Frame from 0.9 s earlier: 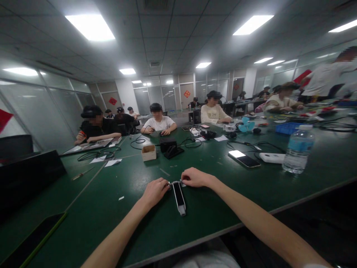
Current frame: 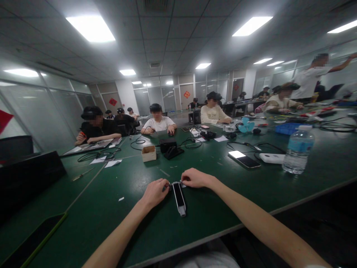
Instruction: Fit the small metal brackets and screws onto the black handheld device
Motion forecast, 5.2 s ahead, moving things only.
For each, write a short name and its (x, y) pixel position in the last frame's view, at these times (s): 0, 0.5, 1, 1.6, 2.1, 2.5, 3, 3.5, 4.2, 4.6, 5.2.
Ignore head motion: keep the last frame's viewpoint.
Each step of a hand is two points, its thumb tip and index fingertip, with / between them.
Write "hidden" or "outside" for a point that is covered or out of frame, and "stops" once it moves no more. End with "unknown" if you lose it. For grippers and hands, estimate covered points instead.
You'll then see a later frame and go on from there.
black handheld device with white casing: (179, 198) (179, 198) (179, 198) (179, 198) (179, 198) (179, 198) (179, 198) (180, 200) (215, 162) hidden hidden
small metal bracket: (168, 186) (167, 186) (167, 186) (167, 186) (167, 186) (167, 186) (167, 186) (169, 188) (204, 159) (206, 159) (208, 159)
right hand: (184, 183)/(183, 183) (184, 183)/(183, 183) (183, 182)/(183, 183) (183, 181)/(183, 182) (184, 181)/(183, 182) (184, 181)/(183, 182) (183, 180)/(182, 181) (173, 197)/(173, 191) (211, 160)/(215, 157) (205, 157)/(205, 156) (208, 157)/(208, 157)

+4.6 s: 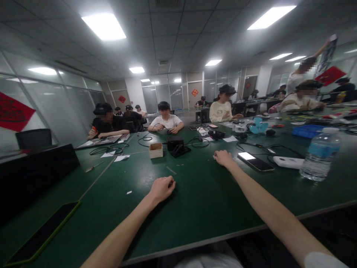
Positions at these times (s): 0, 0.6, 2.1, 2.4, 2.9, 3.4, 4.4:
right hand: (215, 156)/(216, 155) (219, 157)/(218, 156) (220, 155)/(219, 155) (220, 156)/(219, 156) (224, 151)/(224, 149) (226, 153)/(228, 156) (227, 153)/(229, 151)

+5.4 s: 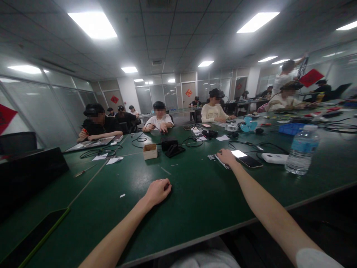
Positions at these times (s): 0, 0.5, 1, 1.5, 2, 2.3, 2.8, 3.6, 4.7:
right hand: (217, 153)/(220, 152) (215, 155)/(221, 154) (215, 156)/(220, 155) (214, 156)/(218, 154) (215, 157)/(217, 155) (216, 156)/(218, 153) (214, 157)/(216, 154) (214, 151)/(214, 157) (218, 151)/(218, 156)

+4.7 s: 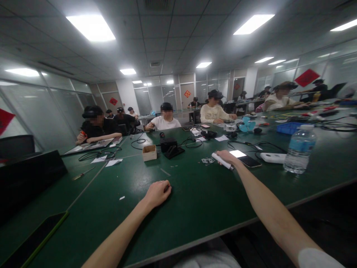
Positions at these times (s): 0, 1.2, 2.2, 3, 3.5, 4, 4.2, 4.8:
black handheld device with white casing: (221, 161) (213, 160) (180, 194) (177, 197) stops
small metal bracket: (205, 161) (205, 161) (205, 161) (205, 161) (205, 161) (205, 161) (205, 161) (199, 166)
right hand: (216, 152)/(216, 157) (207, 153)/(204, 155) (180, 181)/(179, 181) (179, 183)/(179, 183) (204, 158)/(209, 156) (212, 151)/(214, 151) (208, 154)/(213, 153) (195, 170)/(193, 165)

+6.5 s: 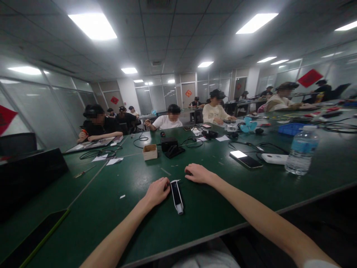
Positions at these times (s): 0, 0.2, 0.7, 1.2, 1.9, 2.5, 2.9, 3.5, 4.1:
right hand: (186, 177)/(187, 175) (189, 178)/(190, 176) (190, 177)/(191, 174) (193, 174)/(193, 175) (192, 172)/(191, 172) (195, 167)/(193, 169) (198, 168)/(194, 170) (196, 172)/(192, 174) (190, 175)/(187, 177)

